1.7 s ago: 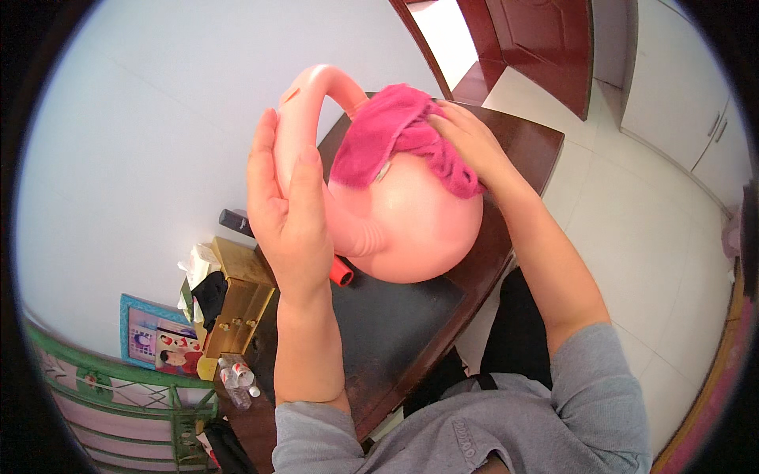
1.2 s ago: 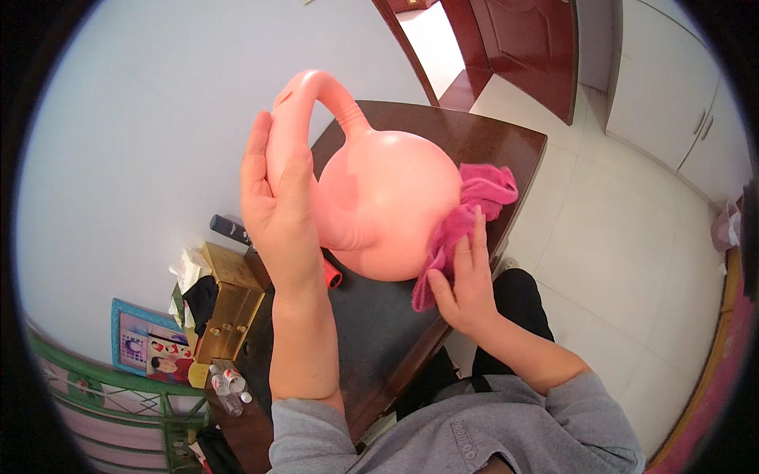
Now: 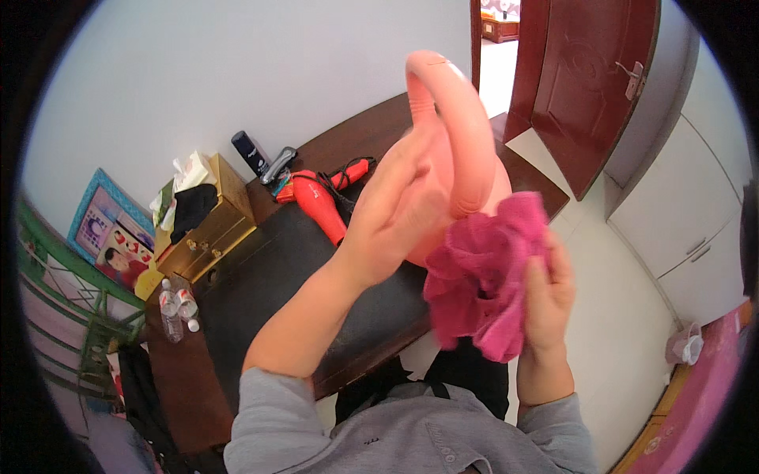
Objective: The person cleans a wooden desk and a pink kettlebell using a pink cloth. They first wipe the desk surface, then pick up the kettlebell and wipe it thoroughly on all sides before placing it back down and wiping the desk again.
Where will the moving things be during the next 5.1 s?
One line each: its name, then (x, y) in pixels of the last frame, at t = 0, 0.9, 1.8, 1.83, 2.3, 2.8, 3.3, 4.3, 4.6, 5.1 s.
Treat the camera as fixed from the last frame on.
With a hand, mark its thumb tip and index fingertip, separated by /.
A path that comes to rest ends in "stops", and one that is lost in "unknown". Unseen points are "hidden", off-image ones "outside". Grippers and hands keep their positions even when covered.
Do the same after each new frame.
pink kettlebell: (453, 184) (462, 180) (461, 177) (458, 176) (460, 174) (446, 181) (457, 177) (433, 175) (454, 179) (442, 175)
pink cloth: (486, 275) (419, 205) (429, 205) (425, 208) (417, 207) (407, 248) (419, 235) (400, 245) (419, 211) (486, 169)
left hand: (451, 199)/(436, 122) (426, 146)/(395, 103) (440, 224)/(418, 162) (437, 232)/(416, 171) (414, 127)/(399, 119) (365, 196)/(396, 201) (450, 176)/(436, 133) (381, 216)/(364, 174) (401, 135)/(395, 116) (500, 185)/(527, 129)
right hand: (523, 257)/(519, 228) (503, 169)/(503, 139) (493, 189)/(497, 165) (491, 188)/(495, 164) (492, 189)/(496, 165) (491, 185)/(494, 159) (491, 186)/(495, 160) (460, 187)/(479, 158) (486, 192)/(501, 166) (479, 196)/(487, 173)

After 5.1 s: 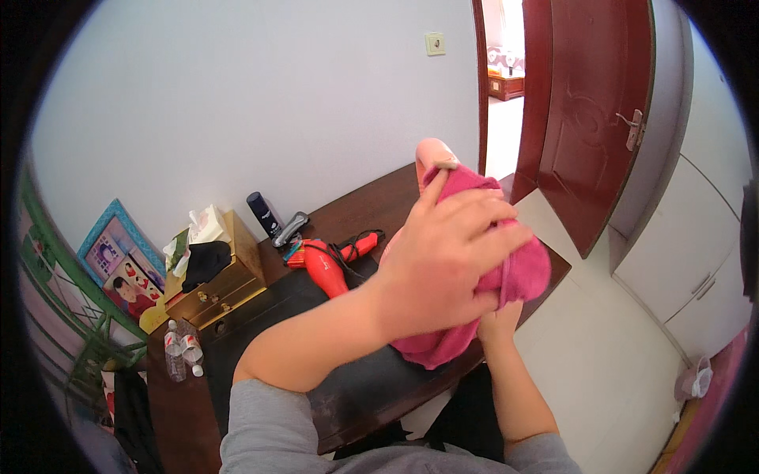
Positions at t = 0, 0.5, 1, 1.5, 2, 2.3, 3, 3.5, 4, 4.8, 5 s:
pink kettlebell: (448, 255) (454, 262) (458, 259) (465, 255) (455, 263) (451, 261) (466, 261) (462, 259) (444, 264) stops
pink cloth: (486, 267) (426, 215) (434, 275) (432, 276) (397, 326) (419, 351) (437, 296) (433, 298) (425, 346) (443, 321) (438, 329)
left hand: (499, 279)/(526, 228) (429, 113)/(439, 120) (429, 221)/(422, 195) (415, 207)/(404, 194) (391, 289)/(398, 276) (406, 327)/(425, 329) (431, 248)/(421, 215) (427, 241)/(426, 209) (402, 350)/(404, 324) (394, 321)/(407, 264) (389, 326)/(411, 279)
right hand: (482, 278)/(491, 254) (488, 273)/(497, 249) (492, 267)/(499, 245) (495, 269)/(501, 245) (499, 271)/(506, 247) (492, 267)/(499, 244) (493, 270)/(500, 247) (492, 269)/(499, 247) (454, 371)/(464, 352) (450, 335)/(463, 316) (429, 357)/(430, 343)

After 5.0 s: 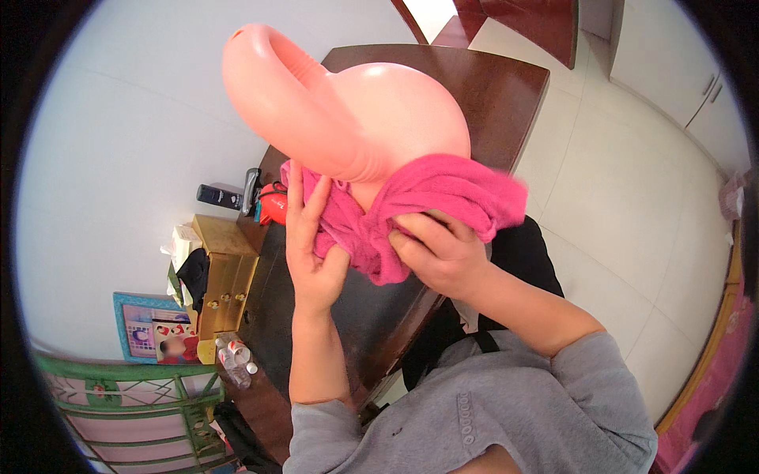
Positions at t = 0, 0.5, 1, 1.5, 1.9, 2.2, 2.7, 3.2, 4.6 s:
pink kettlebell: (370, 133) (372, 139) (359, 138) (363, 133) (370, 137) (358, 145) (378, 136) (372, 126) (386, 121)
pink cloth: (397, 213) (408, 244) (393, 172) (418, 178) (418, 233) (418, 205) (416, 214) (341, 252) (408, 203)
left hand: (340, 239)/(327, 177) (346, 271)/(349, 239) (293, 197)/(278, 149) (353, 217)/(314, 167) (359, 240)/(336, 186) (331, 230)/(310, 174) (348, 219)/(320, 189) (213, 270)/(200, 268) (310, 148)/(327, 136)
right hand: (408, 250)/(396, 236) (471, 218)/(475, 204) (338, 103)/(330, 78) (436, 72)/(417, 82) (437, 196)/(456, 144) (362, 116)/(338, 83) (361, 67)/(367, 57) (370, 65)/(369, 46) (363, 57)/(367, 39)

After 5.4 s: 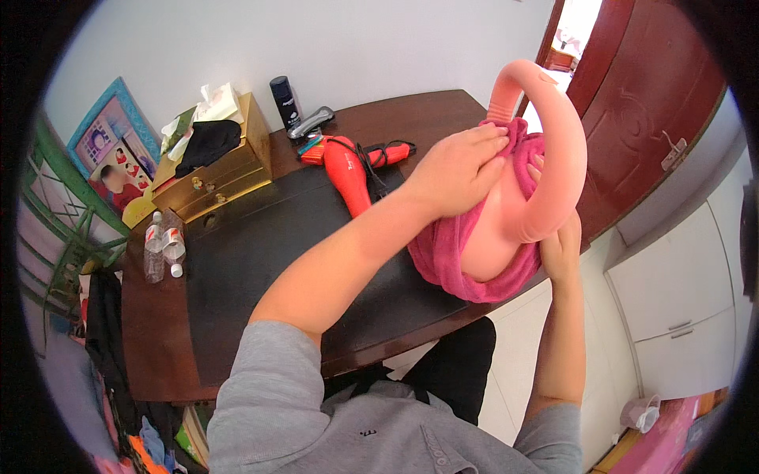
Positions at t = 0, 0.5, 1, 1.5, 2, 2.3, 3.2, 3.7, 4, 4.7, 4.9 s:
pink kettlebell: (504, 199) (498, 206) (508, 200) (492, 198) (497, 198) (505, 194) (503, 190) (512, 202) (509, 198) (472, 187) (464, 190)
pink cloth: (453, 249) (454, 243) (495, 279) (493, 183) (506, 179) (491, 179) (480, 201) (483, 253) (471, 235) (449, 254) (443, 283)
left hand: (496, 165)/(505, 138) (500, 141)/(507, 135) (493, 201)/(510, 182) (509, 34)/(517, 39) (520, 59)/(528, 64) (531, 57)/(544, 82) (511, 138)/(500, 124) (526, 195)/(547, 180) (532, 152)/(531, 152) (424, 143)/(435, 147) (399, 163)/(413, 168)
right hand: (539, 208)/(534, 175) (541, 193)/(526, 177) (604, 215)/(581, 203) (516, 159)/(522, 117) (535, 87)/(522, 61) (531, 167)/(563, 116) (518, 181)/(591, 151) (524, 250)/(537, 213) (531, 194)/(534, 166) (508, 223)/(501, 220) (493, 239)/(493, 231)

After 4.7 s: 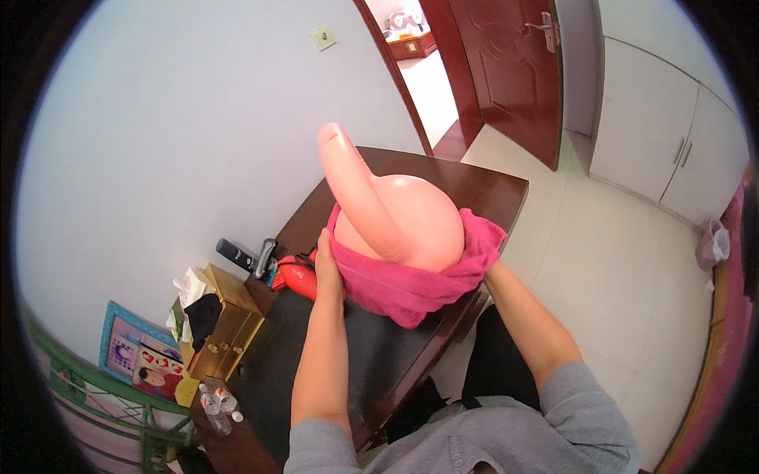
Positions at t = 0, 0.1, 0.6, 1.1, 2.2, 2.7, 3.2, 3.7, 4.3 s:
pink kettlebell: (391, 225) (386, 233) (392, 234) (390, 232) (381, 238) (395, 237) (400, 221) (396, 221) (405, 218)
pink cloth: (413, 287) (423, 310) (440, 230) (452, 263) (451, 285) (448, 249) (377, 272) (413, 273) (414, 277)
left hand: (326, 229)/(341, 221) (324, 253)/(341, 246) (349, 224)/(352, 204) (360, 214)/(358, 195) (356, 219)/(351, 198) (345, 219)/(335, 210) (299, 183)/(307, 168) (376, 208)/(377, 180) (341, 240)/(343, 238)
right hand: (443, 226)/(441, 226) (435, 250)/(434, 242) (400, 226)/(393, 216) (435, 190)/(425, 190) (439, 218)/(429, 218) (410, 214)/(411, 190) (415, 202)/(415, 184) (425, 207)/(426, 183) (426, 216)/(424, 194)

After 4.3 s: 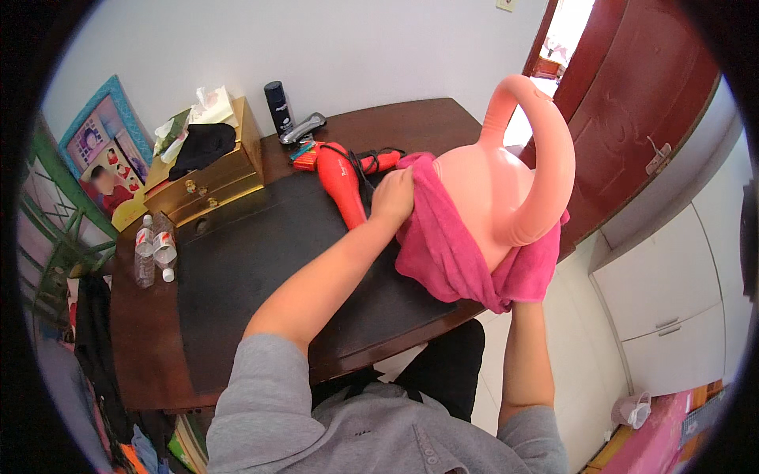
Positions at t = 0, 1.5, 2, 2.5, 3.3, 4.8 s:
pink kettlebell: (492, 201) (480, 203) (492, 207) (459, 194) (450, 191) (478, 201)
pink cloth: (457, 255) (495, 267) (502, 254) (466, 272) (485, 233) (449, 280)
left hand: (410, 170)/(409, 169) (413, 172)/(448, 180) (483, 170)/(494, 154) (439, 142)/(446, 134) (430, 140)/(434, 128) (439, 153)/(450, 146)
right hand: (518, 217)/(526, 198) (506, 216)/(512, 198) (523, 191)/(526, 169) (504, 217)/(509, 206) (496, 181)/(494, 167) (507, 225)/(510, 214)

